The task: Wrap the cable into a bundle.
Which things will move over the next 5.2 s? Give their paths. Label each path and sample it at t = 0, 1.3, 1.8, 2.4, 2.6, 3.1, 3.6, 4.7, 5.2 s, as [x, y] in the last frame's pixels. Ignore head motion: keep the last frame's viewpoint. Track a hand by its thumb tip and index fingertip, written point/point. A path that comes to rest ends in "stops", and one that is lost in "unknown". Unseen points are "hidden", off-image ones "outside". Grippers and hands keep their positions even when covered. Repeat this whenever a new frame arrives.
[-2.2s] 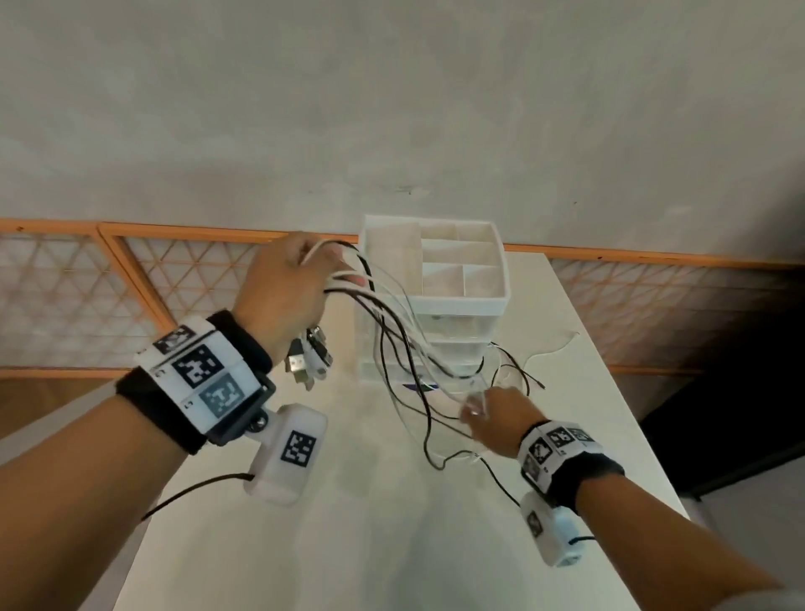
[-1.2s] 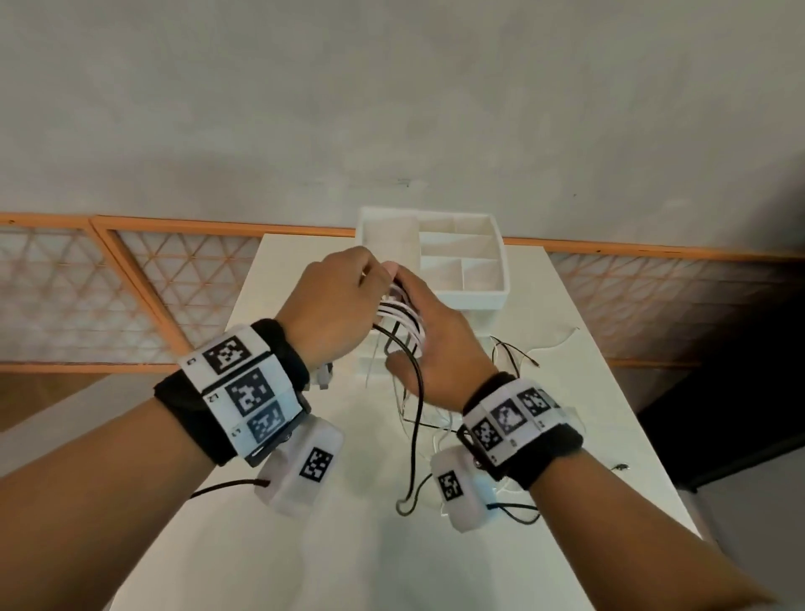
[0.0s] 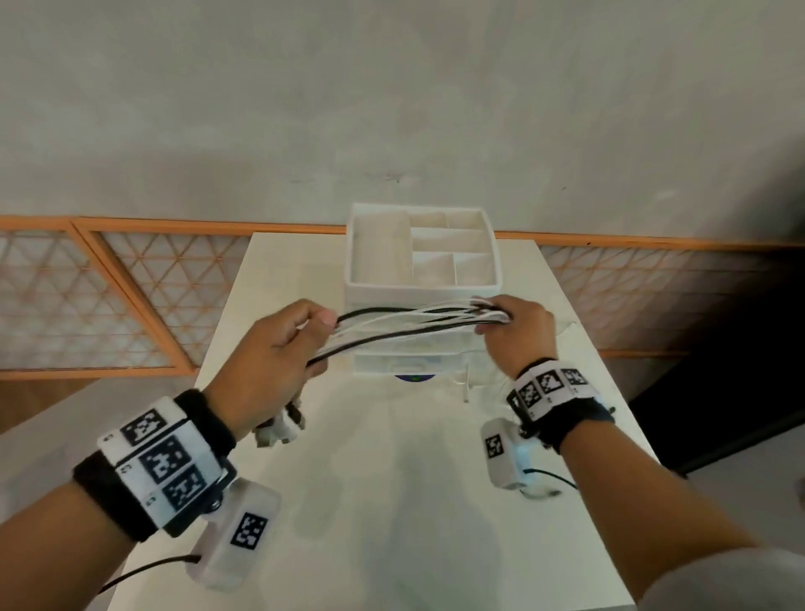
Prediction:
bunch of black and white cables: [402, 321] [389, 300] [379, 314] [399, 298] [389, 292] [387, 301] [374, 282] [382, 275] [412, 320]
left hand: [330, 309]/[330, 340] [334, 226]/[290, 276] [334, 238]/[325, 291] [389, 240]/[365, 302] [382, 238]/[351, 290] [350, 219]/[344, 269] [311, 175]/[300, 224] [320, 162]/[272, 210] [400, 233]/[343, 270]
right hand: [482, 322]/[469, 307] [493, 419]/[506, 359] [518, 333]/[570, 296] [408, 303]/[413, 284] [402, 325]/[405, 327] [439, 346]/[448, 315] [458, 405]/[471, 427] [484, 350]/[484, 395] [416, 325]/[431, 333]

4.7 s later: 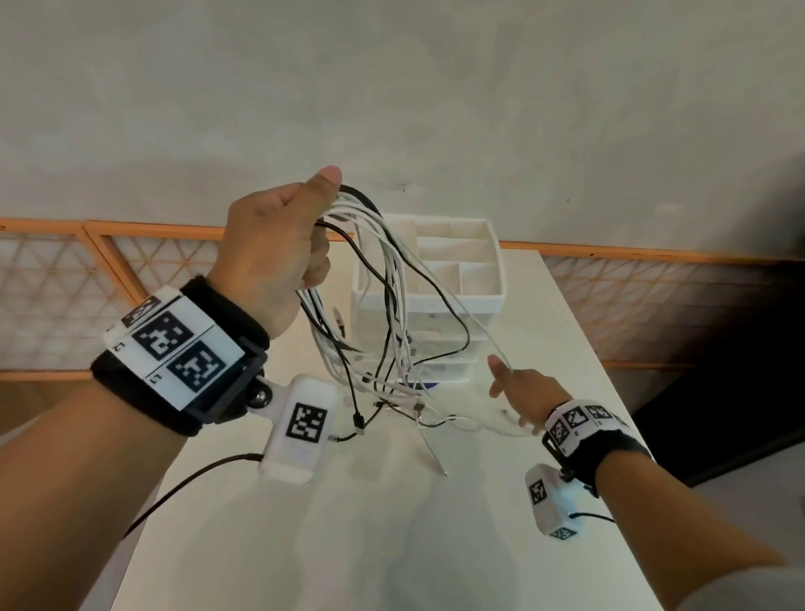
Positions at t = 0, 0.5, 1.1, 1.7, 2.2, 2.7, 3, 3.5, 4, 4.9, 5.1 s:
bunch of black and white cables: [390, 283] [419, 329] [421, 287] [376, 327] [429, 314] [422, 280] [422, 333] [432, 334] [414, 316] [407, 318] [408, 330]
left hand: [334, 174]/[287, 220] [409, 243]/[355, 279] [356, 183]/[320, 230] [323, 241]/[298, 285] [442, 261]/[402, 308] [364, 229]/[344, 280] [388, 288]/[374, 330] [406, 265]/[391, 312] [344, 227]/[344, 283] [334, 226]/[333, 259] [373, 258]/[355, 273]
right hand: [488, 359]/[488, 404] [423, 334]/[437, 341] [524, 367]/[546, 359] [550, 338]/[536, 330] [409, 320]/[419, 322] [553, 308]/[546, 291] [519, 380]/[526, 334] [450, 421]/[457, 431] [521, 454]/[524, 422] [512, 453]/[523, 450] [524, 424]/[533, 374]

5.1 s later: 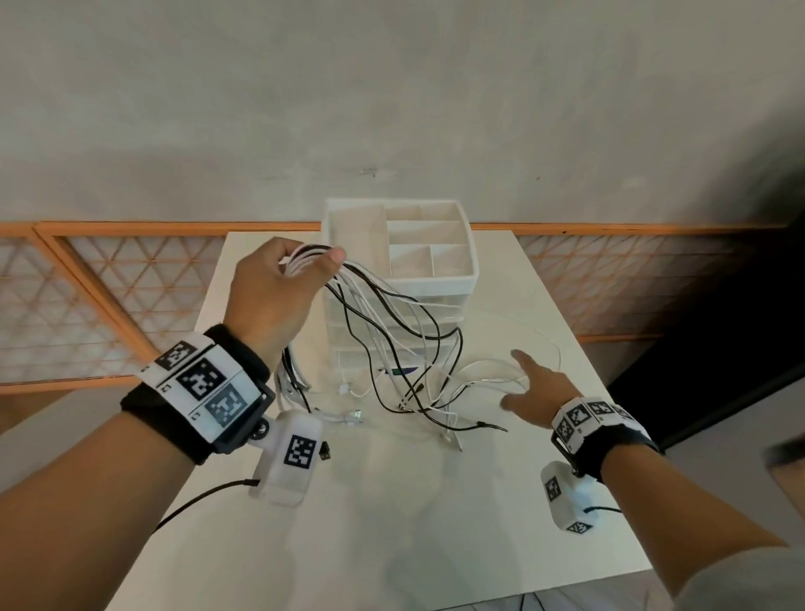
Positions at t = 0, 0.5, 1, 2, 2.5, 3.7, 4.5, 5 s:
bunch of black and white cables: [377, 315] [372, 340] [390, 314] [437, 237] [462, 373] [364, 452] [369, 388] [368, 387]
left hand: [337, 243]/[320, 259] [307, 279]/[295, 291] [384, 259]/[373, 295] [366, 262]/[354, 314] [384, 366]/[365, 388] [330, 457]/[331, 465] [319, 335]/[347, 357] [324, 348]/[345, 388]
right hand: [501, 401]/[509, 351] [512, 347]/[499, 295] [370, 348]/[393, 254] [536, 182]/[523, 166] [523, 388]/[500, 362] [365, 461]/[347, 441] [379, 389]/[362, 384] [376, 394]/[361, 386]

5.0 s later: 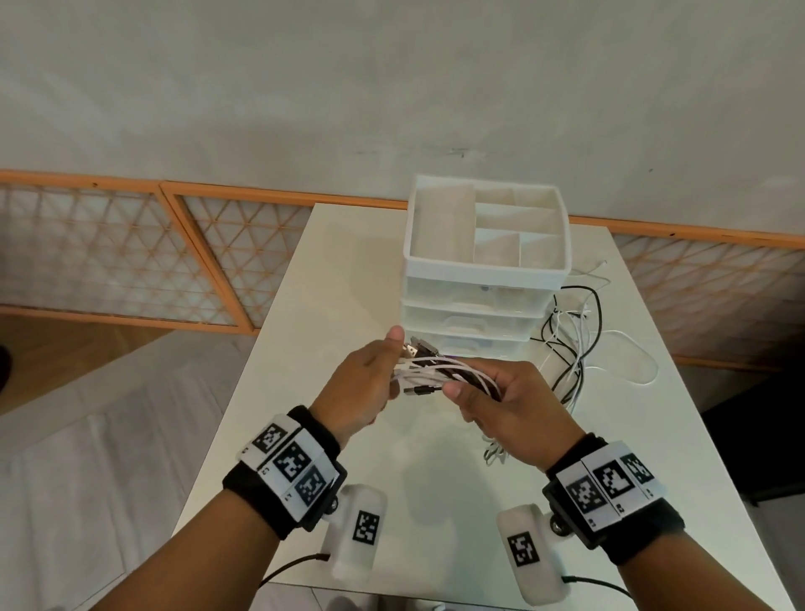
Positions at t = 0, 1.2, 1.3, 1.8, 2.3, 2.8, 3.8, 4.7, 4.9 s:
bunch of black and white cables: [440, 372] [459, 384] [458, 382] [442, 376] [441, 375] [439, 377] [443, 379] [469, 374] [471, 367]
left hand: [401, 326]/[415, 368] [447, 358]/[439, 351] [438, 353]/[431, 364] [403, 329]/[431, 367] [422, 344]/[416, 350] [423, 342]/[419, 349] [430, 341]/[430, 344] [480, 340]/[428, 385] [448, 324]/[393, 363]
right hand: [448, 379]/[433, 369] [432, 383]/[436, 404] [430, 382]/[434, 396] [430, 381]/[440, 385] [414, 383]/[426, 361] [432, 384]/[441, 379] [422, 387]/[419, 406] [433, 399]/[454, 403] [489, 391]/[537, 420]

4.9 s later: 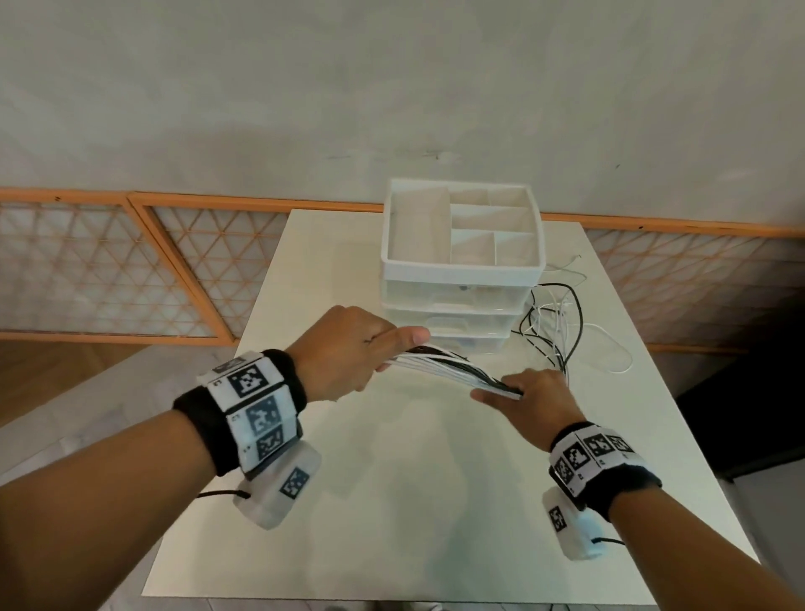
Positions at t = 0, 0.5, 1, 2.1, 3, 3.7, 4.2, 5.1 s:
bunch of black and white cables: [453, 367] [427, 368] [424, 332] [411, 340] [384, 315] [426, 383] [381, 337] [380, 315]
left hand: [426, 325]/[375, 366] [422, 332]/[407, 372] [394, 338]/[384, 353] [437, 357]/[429, 370] [421, 296]/[426, 317] [456, 399]/[426, 410] [398, 343]/[396, 365] [419, 311]/[417, 309]
right hand: [472, 389]/[520, 414] [394, 398]/[399, 325] [459, 346]/[443, 331] [437, 313]/[391, 291] [400, 385]/[432, 417] [482, 383]/[481, 386] [468, 339]/[472, 361] [401, 392]/[406, 365]

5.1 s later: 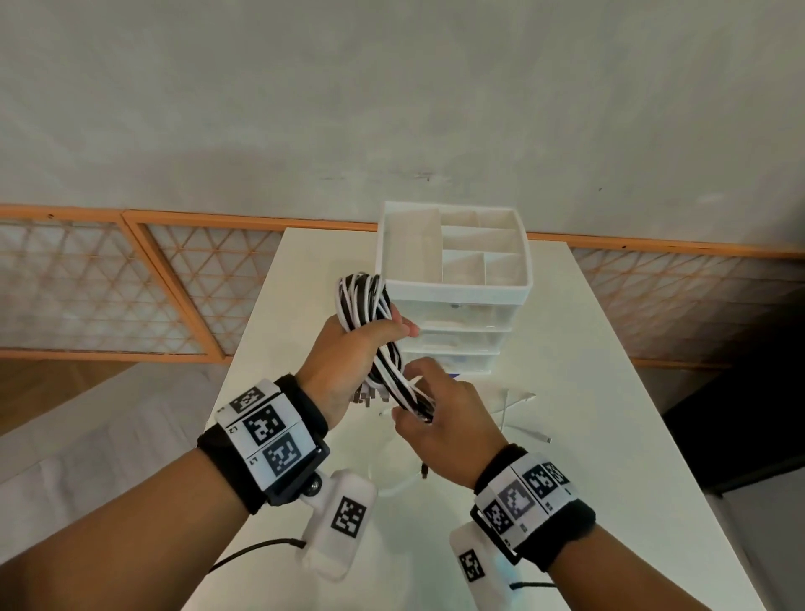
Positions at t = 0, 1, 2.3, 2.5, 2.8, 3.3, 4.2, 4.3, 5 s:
bunch of black and white cables: [375, 334] [422, 368] [375, 316] [379, 309] [364, 310] [419, 364] [383, 327] [385, 327] [379, 308]
left hand: [413, 329]/[411, 328] [443, 396]/[419, 400] [418, 302]/[418, 318] [425, 297]/[417, 316] [394, 276]/[395, 295] [447, 397]/[453, 371] [412, 340]/[408, 326] [416, 342]/[413, 334] [418, 310]/[416, 318]
right hand: [394, 409]/[400, 382] [453, 365]/[460, 370] [400, 363]/[388, 337] [394, 365]/[387, 323] [409, 378]/[426, 395] [435, 384]/[432, 350] [464, 334]/[456, 341] [472, 332]/[467, 332] [406, 396]/[403, 357]

